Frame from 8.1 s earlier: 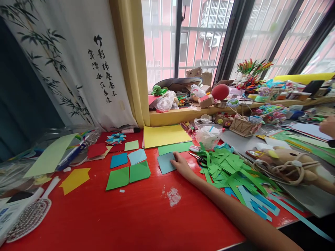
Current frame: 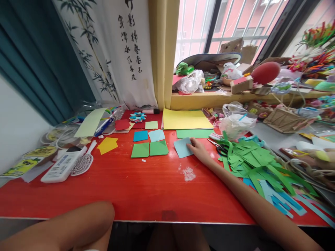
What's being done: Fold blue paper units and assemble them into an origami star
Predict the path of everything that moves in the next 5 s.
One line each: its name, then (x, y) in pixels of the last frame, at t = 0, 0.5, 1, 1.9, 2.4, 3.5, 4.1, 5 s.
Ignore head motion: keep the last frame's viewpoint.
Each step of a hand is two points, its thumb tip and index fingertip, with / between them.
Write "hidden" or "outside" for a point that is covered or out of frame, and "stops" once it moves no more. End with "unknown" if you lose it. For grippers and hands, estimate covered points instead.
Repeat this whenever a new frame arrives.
light blue paper square: (183, 148) (186, 147) (187, 143) (184, 141) (183, 139) (189, 143) stops
right hand: (190, 145)/(188, 144) (190, 142)/(189, 140) (194, 139)/(191, 138) (192, 139)/(190, 135) (190, 141)/(189, 138) (191, 141)/(188, 138) (191, 139)/(187, 141) (194, 136)/(186, 140)

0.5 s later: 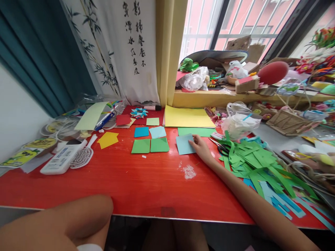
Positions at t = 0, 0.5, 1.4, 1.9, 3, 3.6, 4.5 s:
light blue paper square: (185, 144) (187, 141) (184, 139) (183, 136) (189, 141) (189, 142) (187, 143)
right hand: (189, 140)/(189, 138) (194, 137)/(191, 136) (192, 137)/(191, 133) (189, 139)/(189, 136) (191, 138)/(188, 136) (191, 137)/(187, 138) (195, 134)/(186, 138)

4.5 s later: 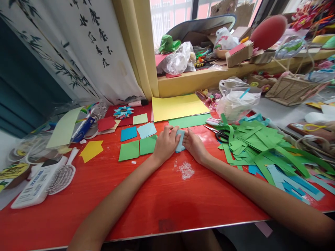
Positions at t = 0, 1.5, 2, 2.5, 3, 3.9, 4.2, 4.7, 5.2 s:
light blue paper square: (180, 138) (179, 137) (177, 139) (178, 139) (180, 128) (181, 132) stops
left hand: (180, 135)/(178, 127) (180, 135)/(177, 131) (177, 132)/(173, 136) (176, 131)/(173, 134) (173, 129)/(170, 133) (180, 133)/(176, 134) stops
right hand: (187, 127)/(178, 133) (182, 133)/(178, 134) (179, 135)/(177, 138) (175, 140)/(175, 139) (183, 131)/(186, 128) (184, 130)/(185, 130) stops

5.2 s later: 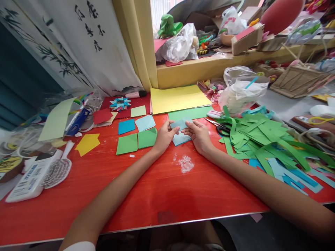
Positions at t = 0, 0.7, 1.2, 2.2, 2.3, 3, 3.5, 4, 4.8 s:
light blue paper square: (179, 125) (177, 133) (177, 136) (178, 140) (178, 140) (176, 138) (147, 112) (157, 112) (159, 118)
green paper square: (127, 144) (127, 144) (127, 144) (127, 144) (127, 144) (127, 144) (127, 144) (137, 134) (137, 132)
left hand: (180, 127)/(176, 126) (178, 127)/(177, 127) (176, 125)/(176, 128) (178, 127)/(176, 132) (177, 126)/(175, 132) (177, 125)/(174, 131) (142, 99)/(143, 105) (150, 114)/(154, 108) (178, 143)/(178, 130)
right hand: (185, 123)/(186, 123) (180, 127)/(180, 130) (179, 127)/(180, 133) (176, 132)/(180, 137) (176, 132)/(180, 136) (175, 133)/(179, 138) (172, 138)/(173, 142) (172, 137)/(174, 141) (186, 122)/(187, 125)

